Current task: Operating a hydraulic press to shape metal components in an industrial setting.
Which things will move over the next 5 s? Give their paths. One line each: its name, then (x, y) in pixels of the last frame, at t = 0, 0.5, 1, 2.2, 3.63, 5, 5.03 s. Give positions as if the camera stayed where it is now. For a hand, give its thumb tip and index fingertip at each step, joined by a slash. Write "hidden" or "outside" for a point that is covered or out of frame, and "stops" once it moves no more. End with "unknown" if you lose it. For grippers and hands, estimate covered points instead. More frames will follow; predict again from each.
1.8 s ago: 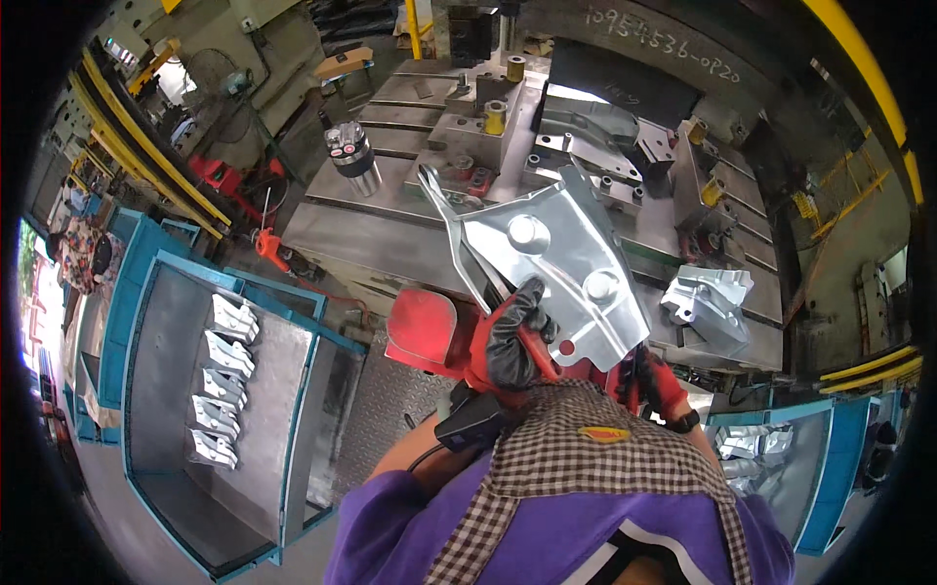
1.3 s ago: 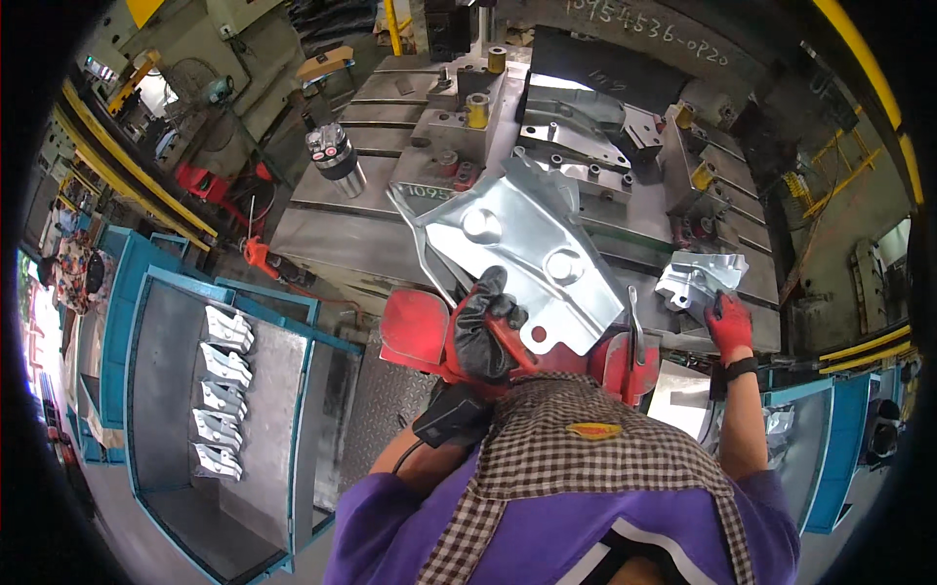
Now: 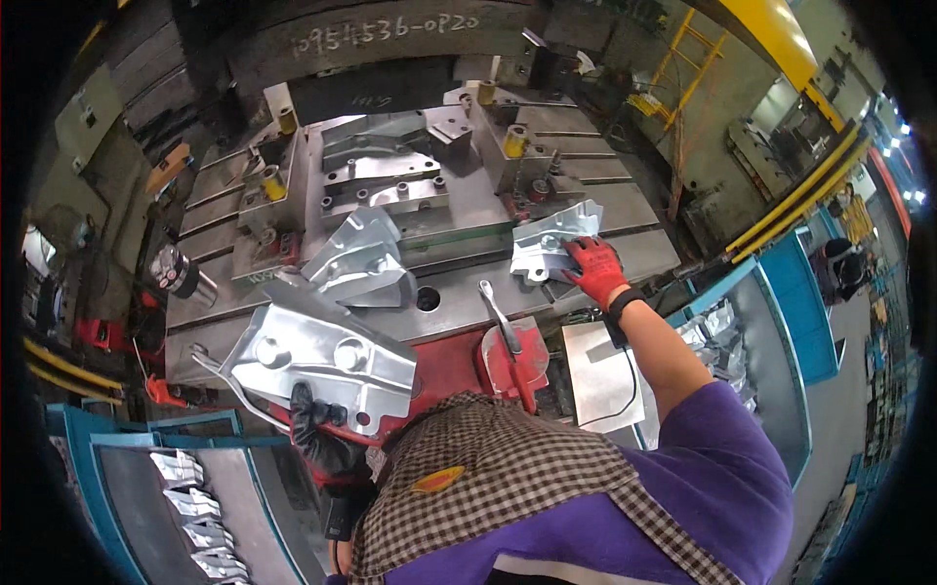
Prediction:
metal tongs with red handles: (246, 398) (252, 391) (268, 394) (287, 385) (276, 396) (299, 410) (300, 409)
stamped silver metal bracket: (322, 355) (341, 360) (356, 366) (379, 379) (360, 376) (359, 368) (360, 368)
stamped silver metal bracket: (553, 243) (560, 241) (569, 222) (533, 290) (478, 307) (431, 318) (431, 318)
left hand: (303, 407)/(303, 384) (310, 403)/(316, 382) (327, 413)/(330, 390) (337, 422)/(349, 396) (329, 426)/(332, 404) (345, 407)/(349, 393) (345, 407)/(350, 392)
right hand: (567, 273)/(567, 243) (586, 274)/(591, 250) (590, 200)/(599, 190) (565, 254)/(551, 260) (520, 249)/(510, 243) (476, 247)/(478, 263) (478, 247)/(480, 263)

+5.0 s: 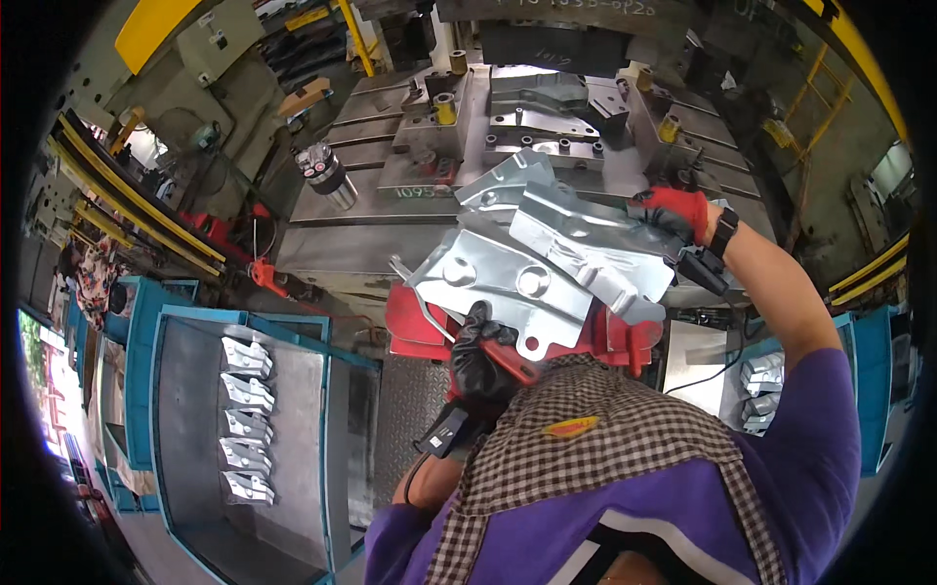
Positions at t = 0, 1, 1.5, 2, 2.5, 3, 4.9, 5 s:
metal tongs with red handles: (427, 310) (434, 299) (426, 296) (416, 276) (426, 281) (390, 277) (486, 180) (486, 180)
stamped silver metal bracket: (501, 285) (503, 276) (499, 278) (491, 285) (490, 294) (465, 293) (517, 203) (517, 203)
stamped silver metal bracket: (589, 249) (623, 249) (624, 243) (634, 280) (612, 332) (659, 294) (665, 225) (665, 225)
left hand: (474, 319)/(483, 306) (477, 305)/(486, 301) (465, 308)/(476, 299) (451, 315)/(467, 300) (457, 317)/(468, 316) (419, 318)/(432, 308) (487, 212)/(489, 203) (484, 209)/(486, 198)
right hand: (631, 208)/(629, 223) (676, 217)/(661, 209) (670, 205)/(656, 200) (653, 231)/(653, 224) (633, 273)/(606, 267) (679, 240)/(678, 238) (644, 315)/(613, 328) (633, 326)/(620, 342)

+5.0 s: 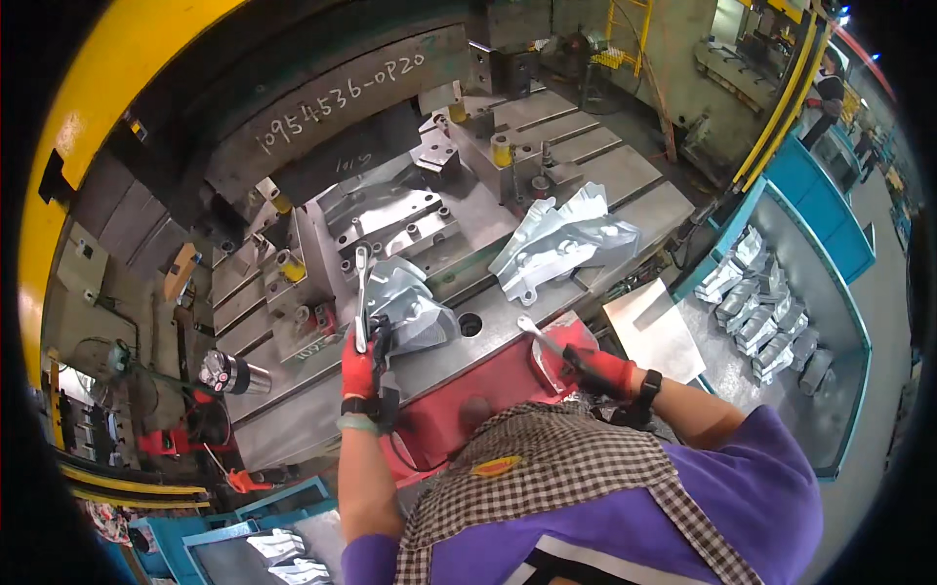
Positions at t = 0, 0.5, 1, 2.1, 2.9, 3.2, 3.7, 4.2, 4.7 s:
metal tongs with red handles: (362, 307) (352, 387) (325, 400) (313, 412) (325, 433) (366, 450) (430, 477) (437, 471) (436, 469)
metal tongs with red handles: (550, 345) (569, 308) (558, 306) (466, 257) (417, 219) (442, 235) (556, 402) stops
stamped silver metal bracket: (545, 250) (545, 250) (533, 249) (424, 210) (376, 198) stops
left hand: (375, 335)/(371, 321) (381, 411)/(379, 397) (349, 434)/(360, 413) (333, 443)/(349, 424) (361, 467)/(363, 452) (395, 484)/(391, 470) (428, 496)/(418, 472) stops
right hand: (566, 356)/(564, 371) (589, 321)/(580, 340) (576, 323)/(570, 344) (492, 260)/(480, 283) (418, 217)/(422, 234) (459, 256)/(454, 263) (587, 407)/(571, 384) (584, 410)/(568, 390) (582, 411)/(565, 390)

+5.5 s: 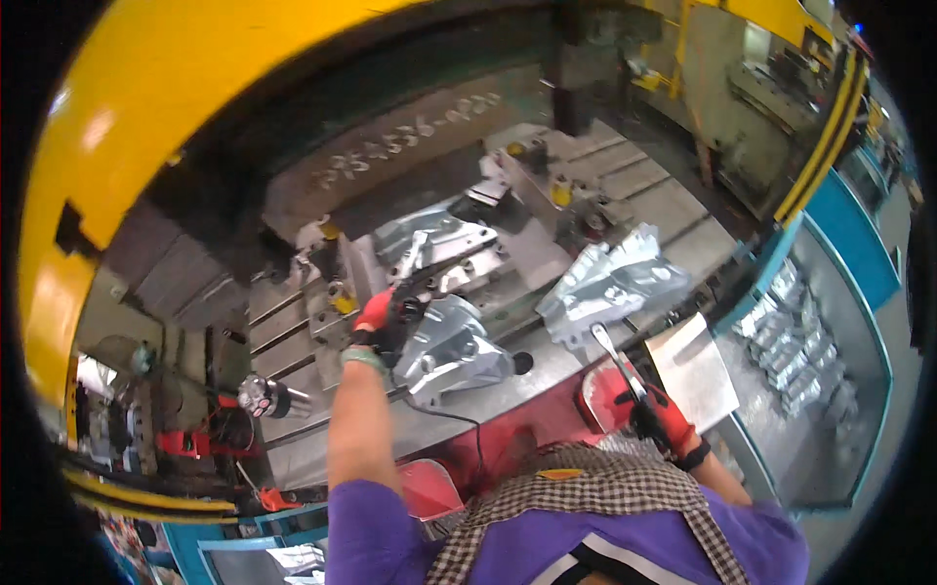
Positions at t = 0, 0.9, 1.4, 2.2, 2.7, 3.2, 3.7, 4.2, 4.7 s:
metal tongs with red handles: (406, 269) (426, 420) (426, 433) (470, 512) (476, 506) (475, 511) (405, 266) (388, 296) (422, 417)
metal tongs with red handles: (622, 366) (544, 294) (454, 254) (592, 438) (595, 438) (594, 437) (606, 389) (649, 323) (604, 305)
stamped silver metal bracket: (422, 235) (443, 348) (443, 351) (443, 351) (443, 351) (443, 351) (443, 351) (443, 351) hidden
stamped silver metal bracket: (593, 292) (481, 254) (408, 239) (412, 247) (412, 247) (412, 247) (412, 247) (423, 242) (442, 351)
stamped silver metal bracket: hidden (626, 274) (626, 274) (626, 274) (626, 274) (626, 274) (626, 274) (635, 274) (564, 252)
left hand: (416, 294)/(410, 294) (423, 456)/(441, 456) (436, 487)/(436, 472) (467, 528)/(456, 506) (471, 526)/(458, 501) (477, 533)/(467, 509) (397, 304)/(401, 292) (371, 340)/(386, 339) (413, 465)/(430, 466)
right hand: (648, 394)/(626, 401) (575, 306)/(563, 319) (462, 257)/(470, 272) (624, 451)/(609, 425) (622, 447)/(605, 421) (623, 444)/(610, 425) (631, 411)/(620, 413) (665, 335)/(653, 350) (630, 318)/(616, 336)

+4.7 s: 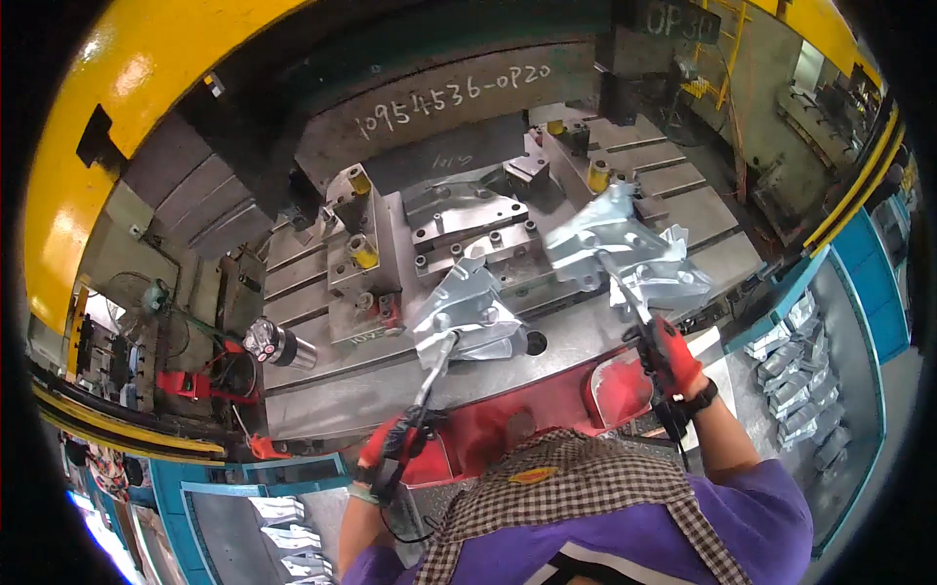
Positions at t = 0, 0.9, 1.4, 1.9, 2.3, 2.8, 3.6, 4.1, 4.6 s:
metal tongs with red handles: (432, 379) (452, 438) (466, 478) (469, 474) (470, 473) (427, 277) (418, 278) (434, 377) (431, 407)
metal tongs with red handles: (632, 300) (499, 251) (601, 434) (594, 435) (596, 433) (600, 405) (675, 327) (540, 260) (485, 229)
stamped silver metal bracket: (603, 238) (453, 202) (453, 202) (453, 202) (453, 202) (453, 202) (450, 224) (466, 314) (466, 318)
stamped silver metal bracket: (666, 278) (666, 278) (666, 278) (666, 278) (666, 278) (666, 278) (661, 271) (497, 205) (451, 201)
left hand: (413, 425)/(430, 429) (428, 478)/(439, 464) (452, 501)/(447, 477) (455, 499)/(446, 473) (458, 496)/(448, 468) (406, 323)/(412, 318) (392, 324)/(410, 323) (423, 420)/(434, 423) (417, 457)/(429, 445)
right hand: (655, 318)/(638, 333) (522, 276)/(520, 268) (627, 448)/(617, 422) (622, 444)/(611, 413) (620, 442)/(612, 421) (623, 428)/(616, 419) (690, 339)/(677, 353) (570, 262)/(551, 278) (489, 242)/(510, 239)

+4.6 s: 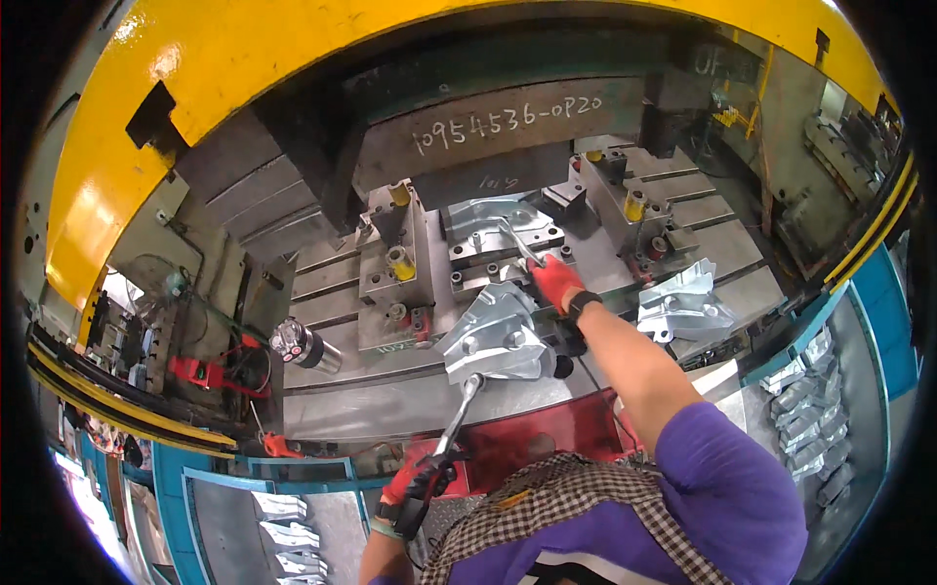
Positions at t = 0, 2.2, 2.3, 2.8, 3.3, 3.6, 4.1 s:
metal tongs with red handles: (455, 420) (469, 249) (488, 240) (468, 273) (463, 392) (460, 396) (455, 417)
metal tongs with red handles: (524, 249) (626, 421) (653, 403) (703, 361) (609, 303) (536, 253) (531, 240)
stamped silver metal bracket: (493, 218) (492, 216) (505, 215) (503, 228) (500, 330) stops
stamped silver metal bracket: (684, 304) (684, 304) (684, 304) (697, 308) (574, 243) (503, 214) (500, 217)
left hand: (436, 467)/(448, 457) (444, 278)/(453, 284) (468, 265)/(474, 271) (431, 311)/(450, 315) (436, 431)/(451, 439) (441, 452)/(446, 441) (440, 459)/(452, 451)
right hand: (528, 262)/(547, 261) (646, 450)/(635, 446) (670, 434)/(653, 435) (714, 378)/(701, 386) (634, 321)/(620, 328) (551, 253)/(546, 268) (537, 251)/(547, 258)

